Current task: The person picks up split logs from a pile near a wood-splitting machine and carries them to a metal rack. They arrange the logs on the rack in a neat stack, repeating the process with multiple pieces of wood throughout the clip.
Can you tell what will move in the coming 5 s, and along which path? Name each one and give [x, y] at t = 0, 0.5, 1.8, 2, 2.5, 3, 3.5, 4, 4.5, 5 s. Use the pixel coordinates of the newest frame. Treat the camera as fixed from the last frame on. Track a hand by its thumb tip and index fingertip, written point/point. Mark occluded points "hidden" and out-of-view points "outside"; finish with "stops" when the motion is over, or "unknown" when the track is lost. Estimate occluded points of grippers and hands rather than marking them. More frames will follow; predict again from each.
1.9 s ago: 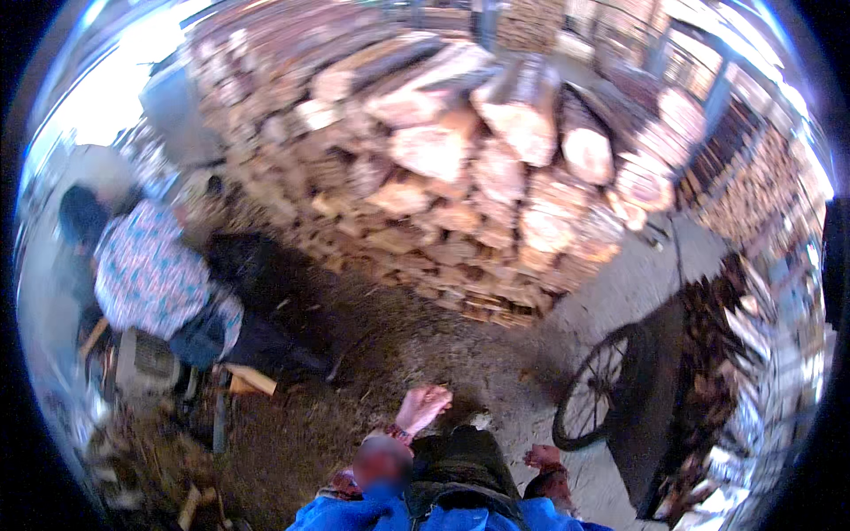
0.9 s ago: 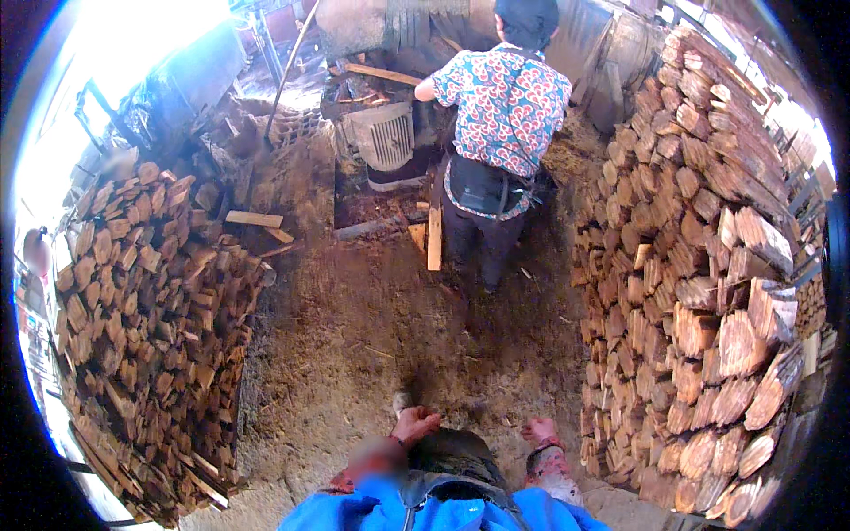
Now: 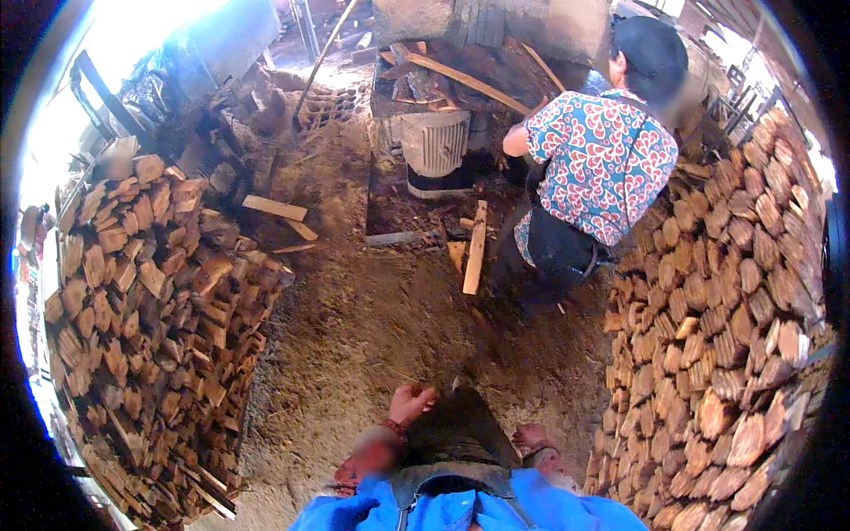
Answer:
long bark-backed wood plank: [469, 82] [469, 82] [469, 82] [469, 82] [472, 67] [466, 53] [418, 55] stops
left hand: [432, 391]/[432, 394] [397, 365]/[400, 371] [379, 214]/[381, 222] [383, 187]/[385, 195] [375, 77]/[378, 82] [428, 81]/[424, 77] [413, 77]/[408, 79] [412, 80]/[403, 83] [412, 76]/[405, 92] [413, 70]/[400, 90]
right hand: [515, 433]/[518, 436] [496, 338]/[497, 340] [500, 111]/[513, 91] [502, 111]/[508, 94] [495, 110]/[504, 94] [487, 89]/[488, 87] [441, 69]/[447, 76] [433, 71]/[441, 70] [432, 83]/[440, 77] [430, 84]/[439, 78]

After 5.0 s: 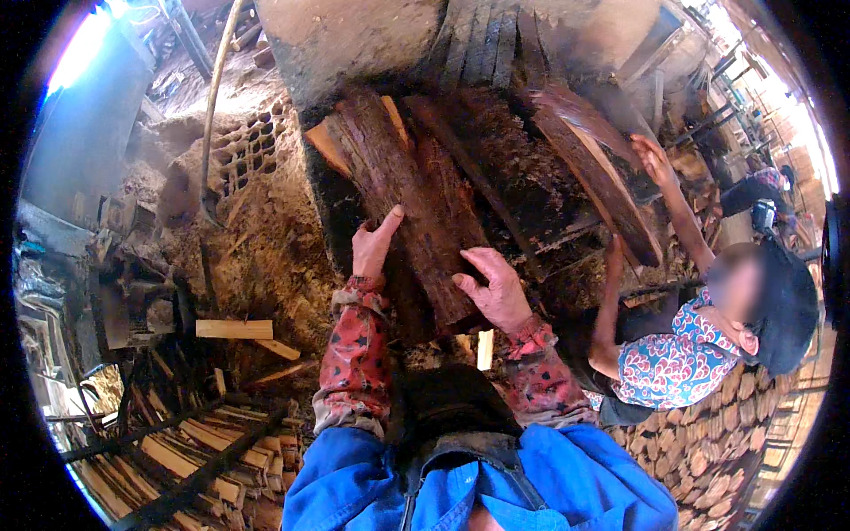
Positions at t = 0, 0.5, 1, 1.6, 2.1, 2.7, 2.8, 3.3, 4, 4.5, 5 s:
bundle of dark bark slabs: [409, 206] [413, 205] [412, 182] [410, 186] [408, 184] [413, 189] [410, 188] [403, 187] [419, 225] [418, 239] [411, 260]
curved pale wood strip: hidden [515, 116] [515, 116] [515, 116] [515, 116] [522, 156] [516, 151] [427, 113] [434, 198] [441, 244] [430, 280]
long bark-backed wood plank: [405, 203] [406, 196] [408, 174] [404, 171] [405, 175] [409, 180] [407, 179] [403, 177] [412, 236] [419, 255] [407, 289]
left hand: [399, 208]/[370, 225] [403, 202]/[376, 216] [404, 183]/[383, 197] [402, 178]/[374, 197] [402, 179]/[374, 197] [403, 183]/[377, 200] [404, 182]/[377, 199] [405, 179]/[382, 192] [413, 255]/[398, 250] [403, 284]/[408, 281] [416, 332]/[403, 309]
right hand: [457, 277]/[467, 251] [515, 170]/[521, 152] [488, 145]/[495, 128] [465, 168]/[480, 141] [418, 141]/[437, 122] [532, 196]/[543, 185] [526, 191]/[534, 184] [441, 155]/[459, 147] [470, 222]/[476, 213] [472, 249]/[464, 246] [472, 272]/[464, 261]

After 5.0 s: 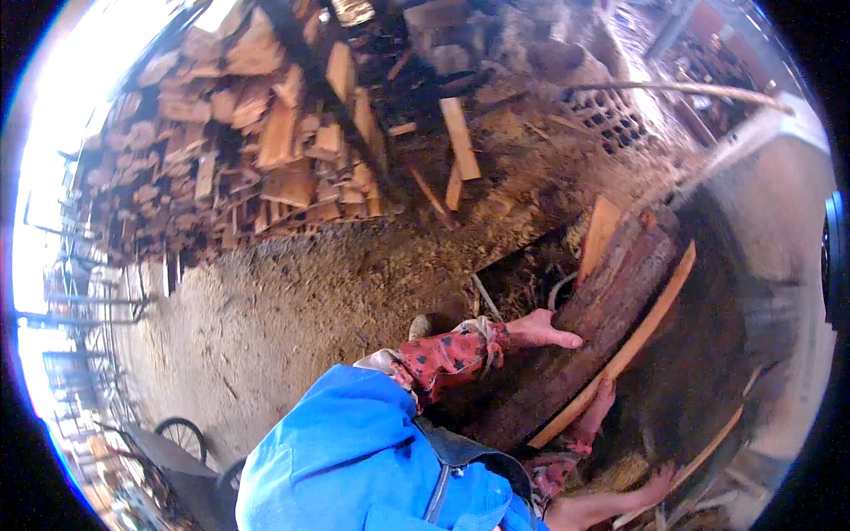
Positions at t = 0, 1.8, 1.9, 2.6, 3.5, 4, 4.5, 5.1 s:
bundle of dark bark slabs: [600, 319] [119, 481] [120, 480] [126, 487] [134, 503] [133, 510] [142, 526] outside
curved pale wood strip: [632, 348] [89, 353] [94, 351] [121, 365] [115, 387] [115, 397] [114, 425] [168, 452]
long bark-backed wood plank: [600, 325] [120, 484] [121, 482] [125, 485] [132, 501] [132, 508] [141, 525] outside
left hand: [578, 344]/[576, 324] outside outside [151, 528]/[148, 516] outside/[152, 527] outside/[147, 528] unknown
right hand: [609, 378]/[606, 367] outside/[151, 511] outside/[146, 503] [126, 501]/[118, 465] [137, 512]/[126, 488] [133, 518]/[124, 498] unknown

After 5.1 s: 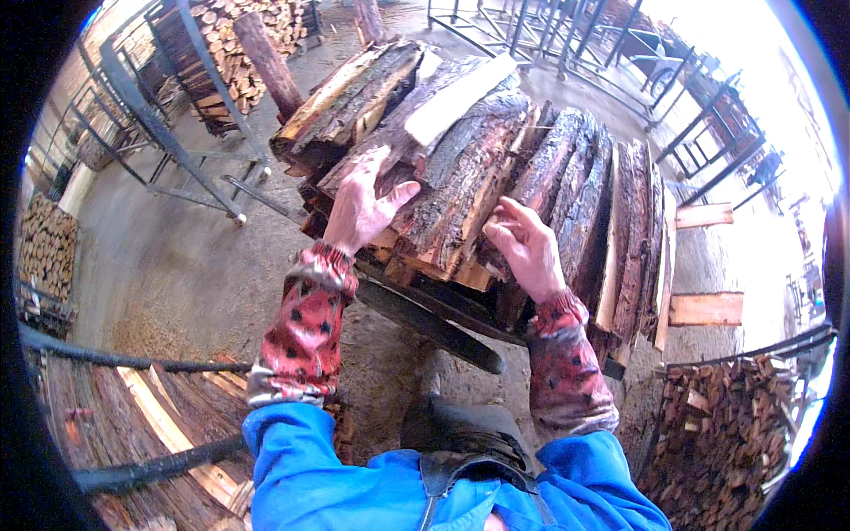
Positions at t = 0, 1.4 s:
bundle of dark bark slabs: [452, 179] [615, 248]
long bark-backed wood plank: [458, 179] [615, 248]
left hand: [414, 187]/[383, 148] [543, 361]/[535, 347]
right hand: [493, 231]/[505, 202] [559, 475]/[557, 469]

